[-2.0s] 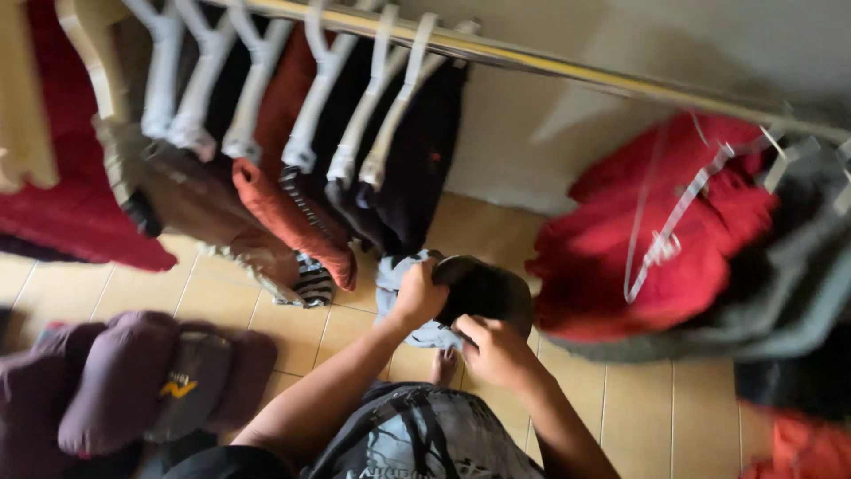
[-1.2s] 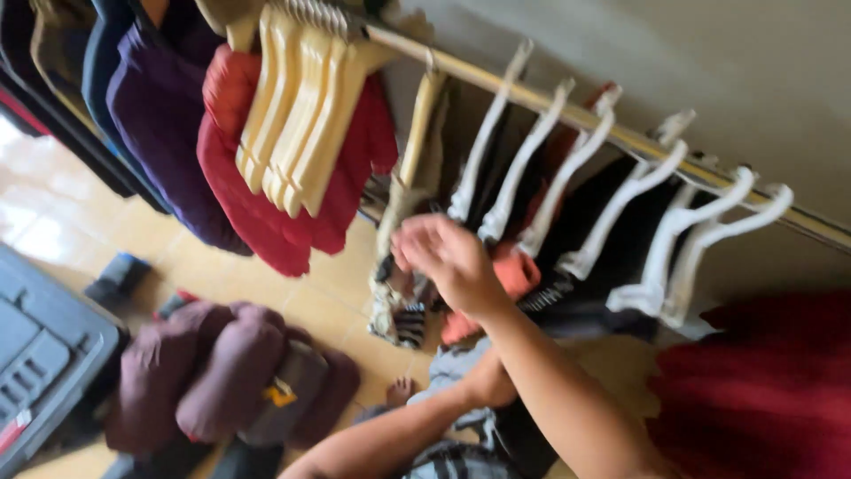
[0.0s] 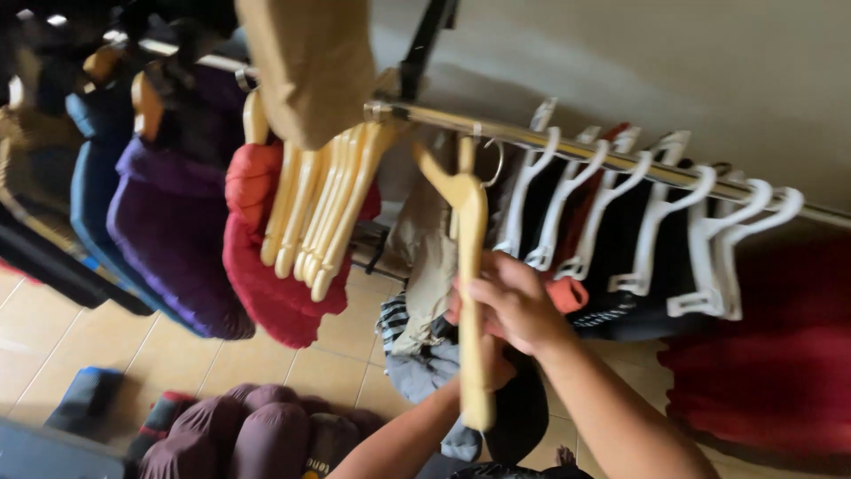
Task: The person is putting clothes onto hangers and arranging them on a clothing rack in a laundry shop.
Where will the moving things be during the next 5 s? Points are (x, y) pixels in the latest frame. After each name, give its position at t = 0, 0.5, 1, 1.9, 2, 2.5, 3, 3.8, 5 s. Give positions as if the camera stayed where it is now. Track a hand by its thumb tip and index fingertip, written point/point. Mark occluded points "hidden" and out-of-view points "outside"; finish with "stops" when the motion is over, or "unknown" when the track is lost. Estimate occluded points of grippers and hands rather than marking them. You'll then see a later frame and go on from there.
gray jacket: (452, 386) (537, 405) (755, 407) outside outside (796, 415) (723, 417) (770, 416) (739, 413)
wooden hanger: (468, 246) (799, 431) outside outside outside outside (832, 376) (752, 362) (725, 368)
left hand: (514, 361)/(514, 352) (607, 384)/(613, 371) (772, 347)/(769, 347) outside outside outside (761, 397)/(740, 379) (708, 390)/(698, 380) (705, 363)/(703, 352)
right hand: (461, 283)/(458, 266) outside outside outside outside (824, 459)/(826, 441) (795, 407)/(804, 390) outside outside/(837, 388)

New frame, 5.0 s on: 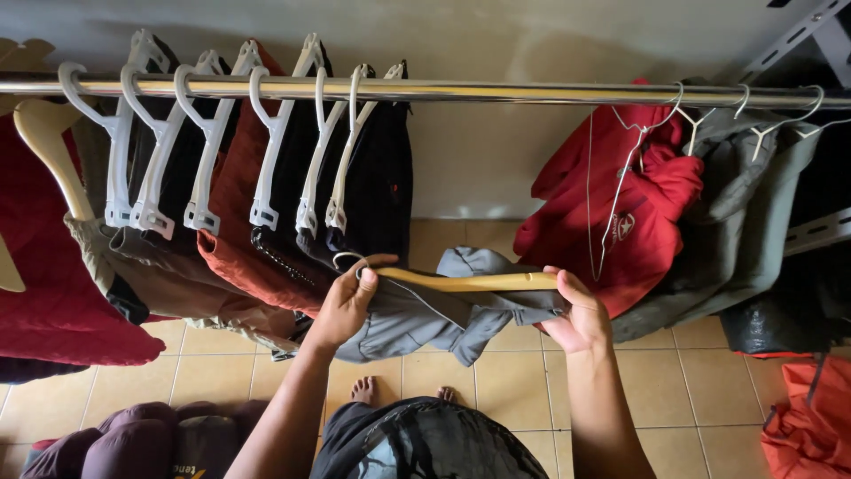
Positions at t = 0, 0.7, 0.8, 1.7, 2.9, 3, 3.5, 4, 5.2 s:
gray jacket: (439, 317) (430, 305) (424, 311) (429, 307) (433, 313) (437, 306) (460, 287) (467, 241) (441, 223)
wooden hanger: (406, 277) (464, 224) (466, 230) (448, 228) (409, 274) (422, 267) (496, 214) (511, 157) (471, 126)
left hand: (375, 278)/(392, 266) (477, 231)/(465, 234) (480, 236)/(469, 240) (469, 247)/(443, 245) (406, 282)/(388, 272) (428, 273)/(407, 264) (507, 222)/(482, 213) (463, 181)/(452, 160) (414, 232)/(409, 202)
right hand: (559, 272)/(546, 266) (511, 290)/(536, 282) (486, 293)/(491, 287) (462, 319)/(461, 322) (510, 255)/(517, 237) (485, 274)/(490, 256) (491, 231)/(501, 214) (498, 172)/(513, 175) (479, 212)/(477, 205)

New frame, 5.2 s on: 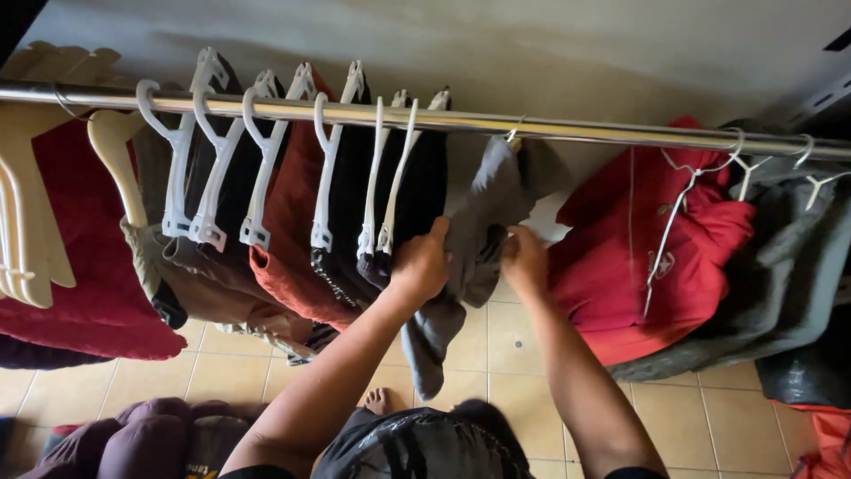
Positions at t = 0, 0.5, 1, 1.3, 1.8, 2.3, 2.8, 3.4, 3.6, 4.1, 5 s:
gray jacket: (472, 246) (472, 223) (455, 255) (458, 257) (454, 256) (456, 260) (487, 247) (490, 241) (494, 244) (484, 255) (486, 263)
wooden hanger: (513, 149) (513, 149) (513, 149) (513, 149) (513, 149) (513, 149) (513, 149) (502, 143) (501, 141) (493, 135) (503, 140)
left hand: (447, 255)/(444, 225) (438, 255)/(441, 231) (493, 342)/(482, 331) (492, 340)/(489, 350) (501, 347)/(484, 353) (496, 352)/(480, 356) (476, 250)/(453, 218) (487, 276)/(468, 254) (500, 295)/(478, 258) (527, 330)/(511, 292) (498, 204)/(486, 195)
right hand: (509, 237)/(508, 229) (474, 276)/(475, 268) (493, 328)/(494, 312) (489, 336)/(495, 325) (499, 336)/(497, 332) (521, 258)/(525, 259) (520, 254)/(524, 254) (485, 221)/(481, 221) (489, 213)/(506, 199) (497, 210)/(511, 189) (512, 269)/(516, 236)

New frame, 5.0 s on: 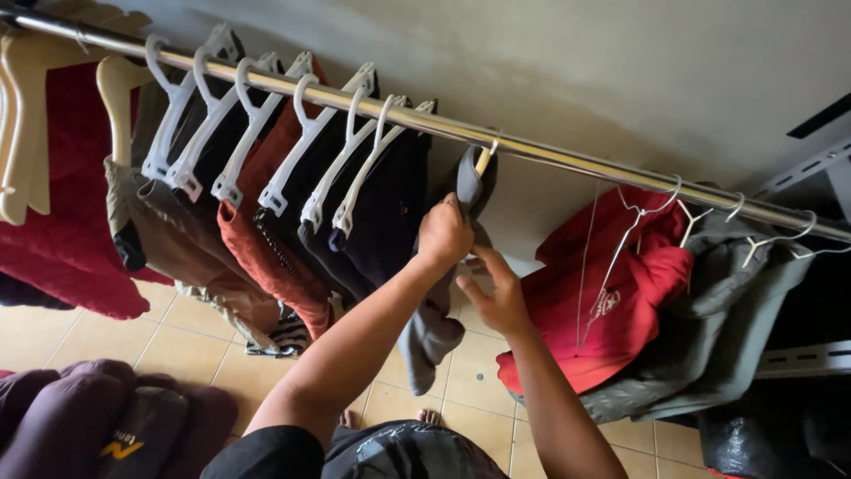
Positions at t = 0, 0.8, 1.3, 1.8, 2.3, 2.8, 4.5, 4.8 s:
gray jacket: (445, 273) (407, 330) (445, 382) (509, 329) (489, 286) (498, 285) (510, 272) (510, 272)
wooden hanger: (483, 162) (437, 290) (488, 328) (549, 241) (563, 195) (572, 203) (589, 208) (589, 208)
thin wire hanger: (612, 263) (612, 263) (612, 263) (612, 263) (612, 263) (612, 263) outside outside
red hoodie: (605, 286) (605, 286) (605, 286) (605, 286) (605, 286) (605, 286) (668, 289) (647, 288)
left hand: (466, 218)/(457, 208) (404, 304)/(402, 296) (413, 267)/(403, 222) (384, 292)/(386, 258) (357, 183)/(329, 145) (364, 188)/(348, 149) (643, 353)/(653, 313) (645, 362)/(665, 328)
right hand: (462, 276)/(470, 245) (478, 329)/(481, 316) (515, 408)/(517, 400) (519, 328)/(528, 320) (523, 260)/(529, 262) (544, 276)/(561, 266) outside outside

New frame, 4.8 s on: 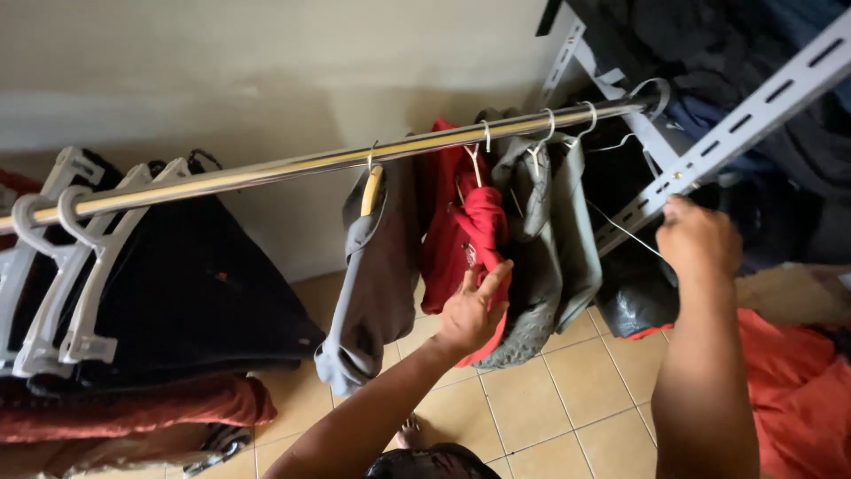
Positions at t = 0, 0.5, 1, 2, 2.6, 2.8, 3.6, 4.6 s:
thin wire hanger: (638, 186) (617, 178) (597, 171) stops
red hoodie: (465, 239) (467, 251) (465, 245) (487, 265) (477, 259) stops
left hand: (505, 299)/(507, 262) (442, 225)/(440, 204) (453, 212)/(453, 208) (453, 265)/(447, 273) (482, 260)/(475, 230) (449, 320)/(457, 289) outside outside
right hand: (678, 225)/(663, 207) (636, 232)/(645, 212) (477, 261)/(507, 220) (525, 256)/(528, 234) (517, 272)/(531, 235) (507, 270)/(524, 250) (219, 400)/(219, 391) (129, 454)/(132, 437)

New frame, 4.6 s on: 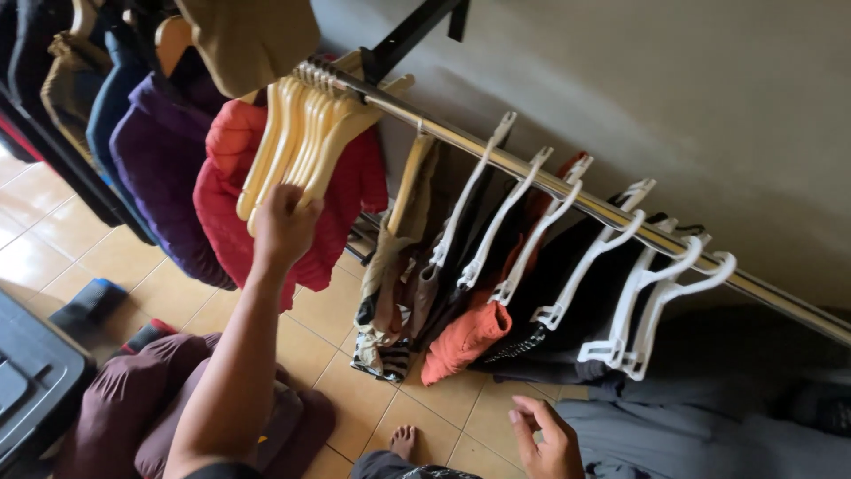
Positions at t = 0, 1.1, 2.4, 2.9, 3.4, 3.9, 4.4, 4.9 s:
wooden hanger: (330, 146) outside outside outside outside outside outside outside
left hand: (314, 202)/(306, 200) outside outside outside outside outside outside outside
right hand: (514, 416)/(515, 401) outside outside outside outside outside outside outside

